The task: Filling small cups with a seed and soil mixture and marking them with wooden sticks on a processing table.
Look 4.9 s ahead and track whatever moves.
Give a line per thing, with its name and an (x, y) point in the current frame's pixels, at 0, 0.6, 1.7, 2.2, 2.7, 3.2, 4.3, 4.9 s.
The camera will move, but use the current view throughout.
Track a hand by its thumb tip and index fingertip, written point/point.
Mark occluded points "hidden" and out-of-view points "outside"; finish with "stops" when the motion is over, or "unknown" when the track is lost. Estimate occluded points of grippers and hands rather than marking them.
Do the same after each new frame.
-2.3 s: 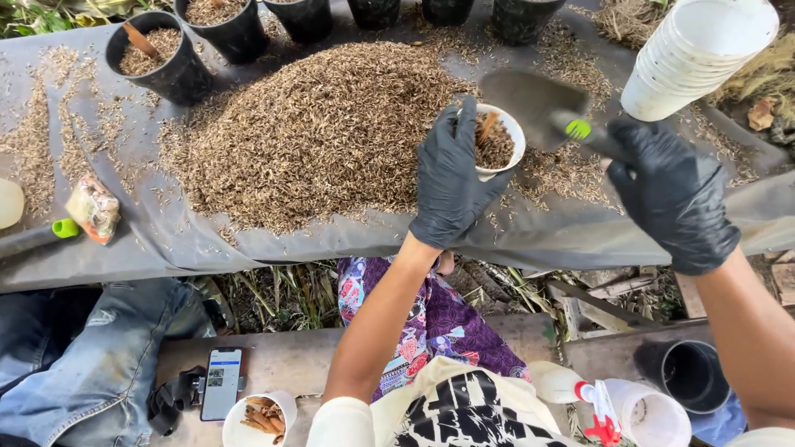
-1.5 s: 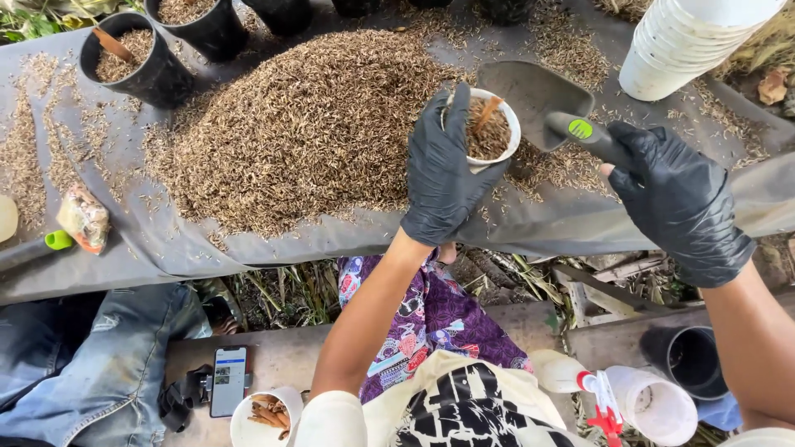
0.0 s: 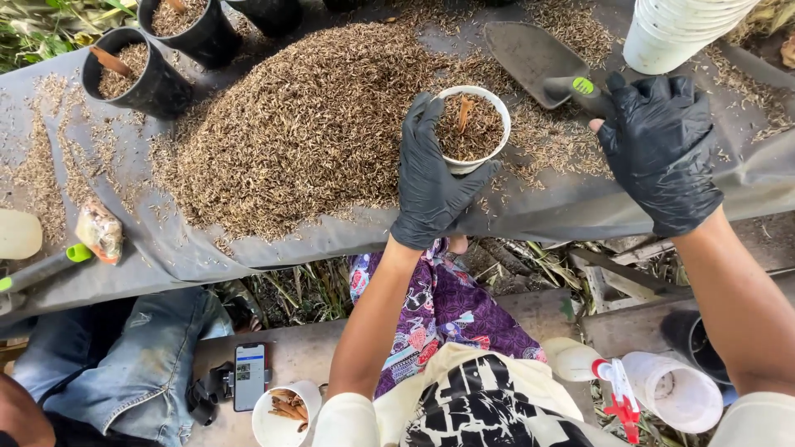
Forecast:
left hand: (494, 157)/(436, 101) (488, 159)/(428, 100) (496, 147)/(428, 73) (493, 146)/(426, 76) (481, 169)/(452, 113) (477, 161)/(440, 98) (470, 161)/(450, 94) (471, 159)/(451, 94)
right hand: (589, 111)/(606, 73) (442, 127)/(455, 114) (455, 116)/(458, 97) (449, 121)/(448, 99) (478, 151)/(478, 125) (481, 161)/(470, 122) (483, 167)/(469, 118) (480, 156)/(456, 98)

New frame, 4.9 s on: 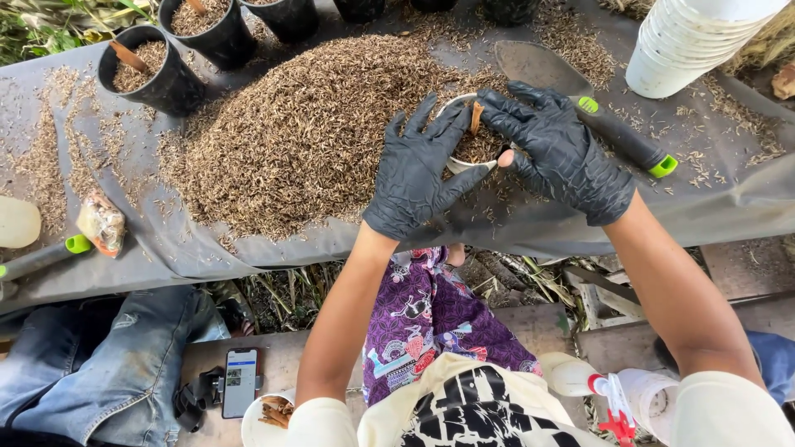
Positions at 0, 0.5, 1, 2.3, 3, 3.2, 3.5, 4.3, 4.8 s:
left hand: (485, 168)/(468, 106) (482, 166)/(472, 110) (492, 169)/(481, 119) (489, 176)/(484, 136) (493, 167)/(482, 102) (494, 170)/(486, 106) (488, 176)/(470, 111) (473, 171)/(473, 150) (470, 174)/(458, 136)
right hand: (497, 165)/(474, 109) (512, 150)/(489, 115) (494, 182)/(480, 130) (484, 174)/(477, 138) (495, 171)/(478, 119) (492, 171)/(474, 122) (492, 174)/(482, 119) (487, 181)/(482, 153) (484, 173)/(489, 139)

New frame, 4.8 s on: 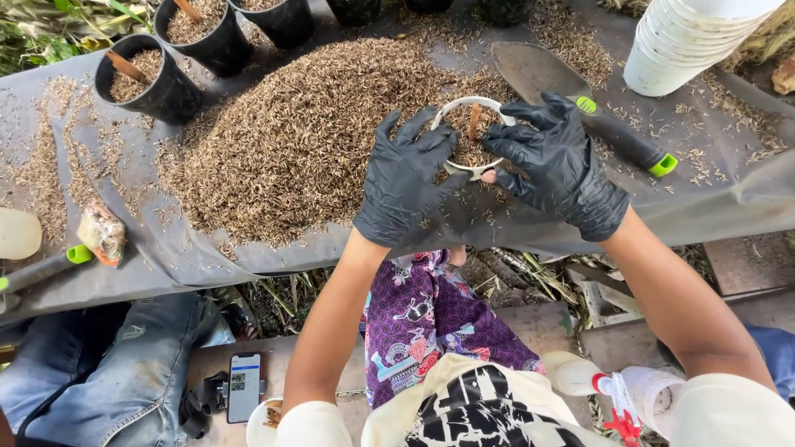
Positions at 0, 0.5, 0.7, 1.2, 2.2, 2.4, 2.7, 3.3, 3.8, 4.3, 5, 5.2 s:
left hand: (469, 177)/(456, 139) (482, 181)/(466, 107) (481, 182)/(467, 114) (489, 181)/(473, 109) (476, 187)/(465, 131) (477, 187)/(470, 122) (482, 183)/(473, 126) (486, 181)/(470, 118) (482, 179)/(465, 116) (483, 180)/(462, 123) (467, 172)/(456, 150) (470, 166)/(458, 159)
right hand: (483, 176)/(487, 141) (489, 170)/(472, 114) (477, 178)/(467, 121) (477, 185)/(463, 118) (485, 190)/(477, 129) (490, 190)/(482, 121) (477, 190)/(468, 130) (484, 185)/(470, 124) (461, 193)/(449, 121) (480, 188)/(462, 130) (494, 167)/(492, 138) (480, 171)/(480, 152)

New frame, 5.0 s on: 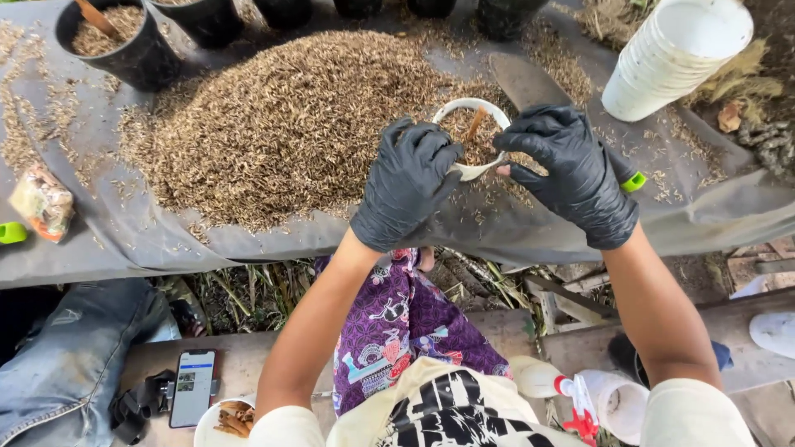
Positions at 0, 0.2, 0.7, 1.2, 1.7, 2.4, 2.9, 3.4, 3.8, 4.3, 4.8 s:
left hand: (463, 173)/(455, 150) (466, 168)/(457, 159) (467, 171)/(450, 165) (467, 172)/(461, 154) (462, 165)/(459, 132) (469, 176)/(472, 113) (473, 176)/(471, 102) (482, 182)/(475, 116) (481, 187)/(475, 115) (472, 185)/(466, 123) (461, 166)/(443, 146)
right hand: (493, 169)/(495, 140) (480, 171)/(482, 153) (481, 175)/(477, 164) (471, 175)/(468, 153) (478, 173)/(480, 143) (479, 177)/(480, 121) (484, 171)/(481, 115) (482, 182)/(474, 119) (478, 180)/(468, 115) (488, 182)/(477, 122) (486, 172)/(487, 146)

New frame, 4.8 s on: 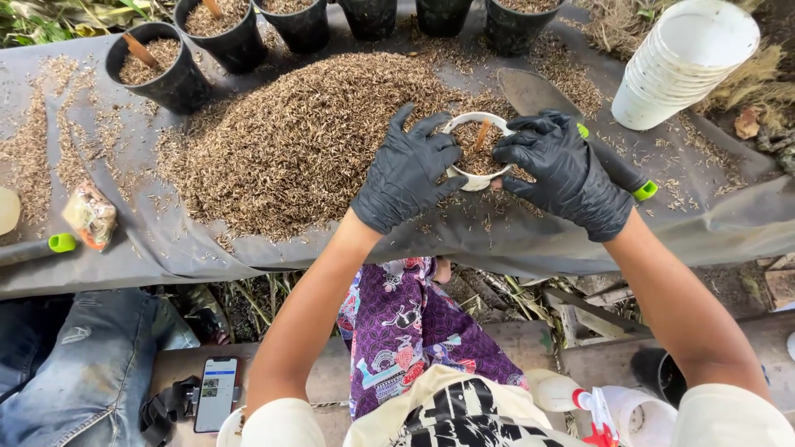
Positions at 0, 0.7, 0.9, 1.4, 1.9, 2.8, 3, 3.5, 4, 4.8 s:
left hand: (469, 178)/(452, 159) (476, 182)/(456, 173) (479, 181)/(457, 171) (476, 180)/(459, 176) (473, 180)/(463, 167) (479, 191)/(465, 143) (480, 188)/(466, 136) (485, 186)/(474, 128) (486, 188)/(478, 127) (478, 189)/(475, 158)
right hand: (493, 183)/(494, 159) (487, 186)/(486, 173) (492, 180)/(489, 171) (485, 186)/(486, 178) (479, 184)/(477, 160) (487, 186)/(489, 142) (486, 188)/(484, 134) (480, 196)/(474, 129) (481, 203)/(475, 136) (483, 199)/(476, 156)

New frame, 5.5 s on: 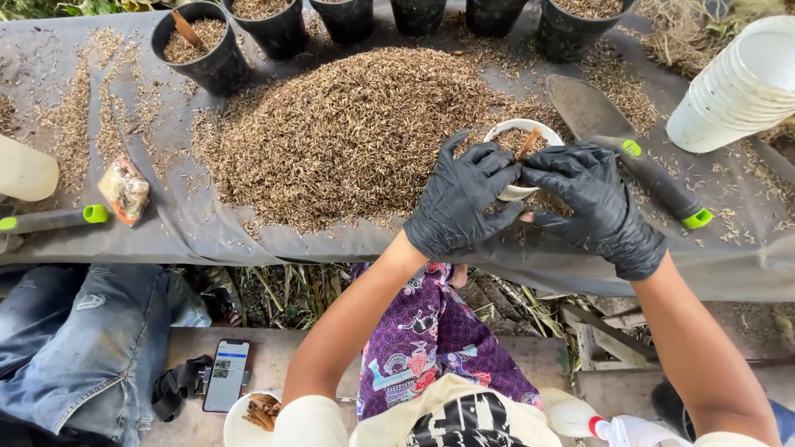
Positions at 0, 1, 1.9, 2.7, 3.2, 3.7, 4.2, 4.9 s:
left hand: (522, 205)/(520, 176) (510, 188)/(501, 177) (524, 206)/(526, 142) (523, 204)/(525, 154) (516, 213)/(520, 166) (518, 214)/(520, 173) (521, 213)/(525, 172) (518, 223)/(524, 159)
right hand: (525, 215)/(518, 172) (542, 191)/(542, 167) (529, 211)/(523, 145) (523, 222)/(527, 168) (525, 217)/(525, 166) (523, 215)/(526, 155) (523, 211)/(521, 149) (530, 213)/(528, 155)

